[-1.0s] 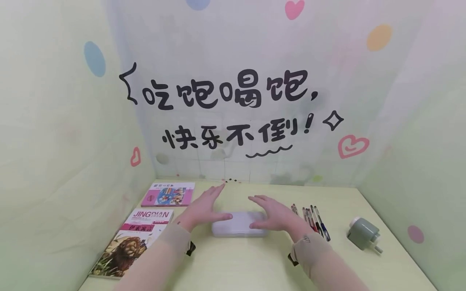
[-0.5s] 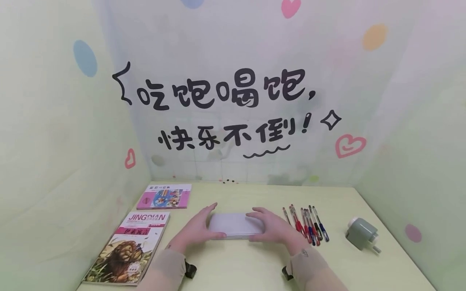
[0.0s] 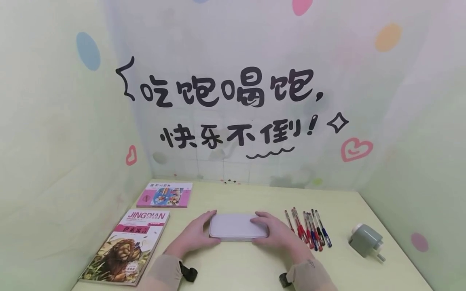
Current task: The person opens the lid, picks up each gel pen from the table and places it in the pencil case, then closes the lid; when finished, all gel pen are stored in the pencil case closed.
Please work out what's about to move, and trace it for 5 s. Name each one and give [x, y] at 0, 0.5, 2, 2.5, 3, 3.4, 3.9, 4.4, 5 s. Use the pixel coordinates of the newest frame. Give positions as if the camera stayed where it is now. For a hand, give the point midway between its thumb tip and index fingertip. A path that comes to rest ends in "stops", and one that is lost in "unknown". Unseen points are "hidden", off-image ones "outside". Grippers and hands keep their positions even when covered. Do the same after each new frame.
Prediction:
right hand: [253, 232] [253, 231] [261, 214] [259, 204] [257, 195] [256, 194] [274, 201] [313, 217] [332, 238]

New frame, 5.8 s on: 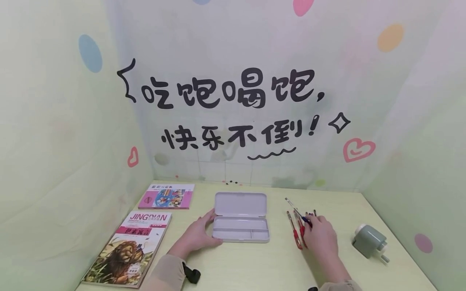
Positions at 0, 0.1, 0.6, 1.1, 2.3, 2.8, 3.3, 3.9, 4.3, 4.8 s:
blue gel pen: [300, 213] [290, 213] [250, 218] [236, 226] stops
black gel pen: [321, 228] [321, 228] [321, 228] [321, 228] [321, 228] [321, 228] [320, 227] [319, 225] [310, 216] [268, 215]
right hand: [308, 222] [299, 222] [260, 224] [248, 230] [293, 220] [323, 227] [329, 235] [329, 237] [319, 227] [278, 222]

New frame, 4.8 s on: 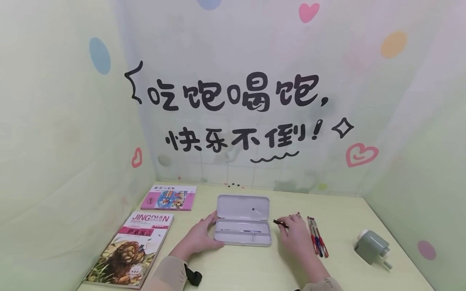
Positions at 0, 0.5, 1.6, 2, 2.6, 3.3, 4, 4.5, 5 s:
black gel pen: [270, 218] [244, 223] [239, 228] stops
red gel pen: [320, 237] [320, 237] [320, 237] [320, 237] [320, 235] [319, 233] [319, 233] [318, 232] [303, 224]
right hand: [280, 225] [256, 230] [251, 230] [266, 225] [308, 226] [325, 237] [324, 241] [325, 242] [308, 230]

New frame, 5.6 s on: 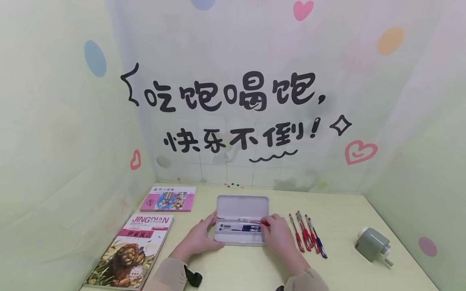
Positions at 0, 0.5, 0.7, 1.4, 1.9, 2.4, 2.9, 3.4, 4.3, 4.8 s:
red gel pen: [254, 221] [238, 225] stops
blue gel pen: [317, 238] [317, 238] [317, 238] [317, 238] [317, 238] [317, 238] [315, 232] [316, 234] [296, 222] [257, 222]
right hand: [262, 226] [245, 230] [243, 230] [248, 227] [286, 221] [315, 230] [320, 238] [320, 241] [300, 228] [261, 227]

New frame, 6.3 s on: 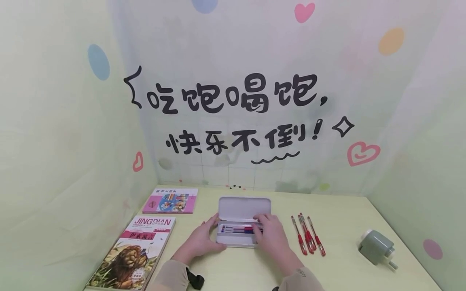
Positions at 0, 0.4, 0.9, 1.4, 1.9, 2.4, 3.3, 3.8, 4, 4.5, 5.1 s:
red gel pen: [317, 236] [317, 236] [317, 236] [316, 234] [315, 233] [312, 230] [253, 222] [239, 223] stops
right hand: [255, 224] [278, 223] [305, 230] [320, 235] [322, 242] [320, 237] [261, 227] [248, 228] [247, 228] [249, 226] [279, 222]

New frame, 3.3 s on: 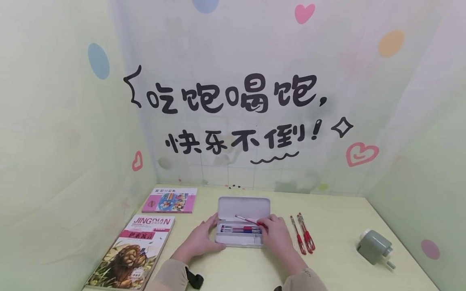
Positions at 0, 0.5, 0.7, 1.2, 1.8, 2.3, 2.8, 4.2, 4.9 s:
red gel pen: [252, 221] [239, 223] stops
red gel pen: [308, 232] [308, 232] [308, 232] [308, 232] [308, 232] [308, 232] [306, 229] [273, 220] [242, 223]
right hand: [260, 227] [248, 227] [246, 227] [248, 226] [278, 221] [307, 229] [314, 237] [284, 228] [255, 230]

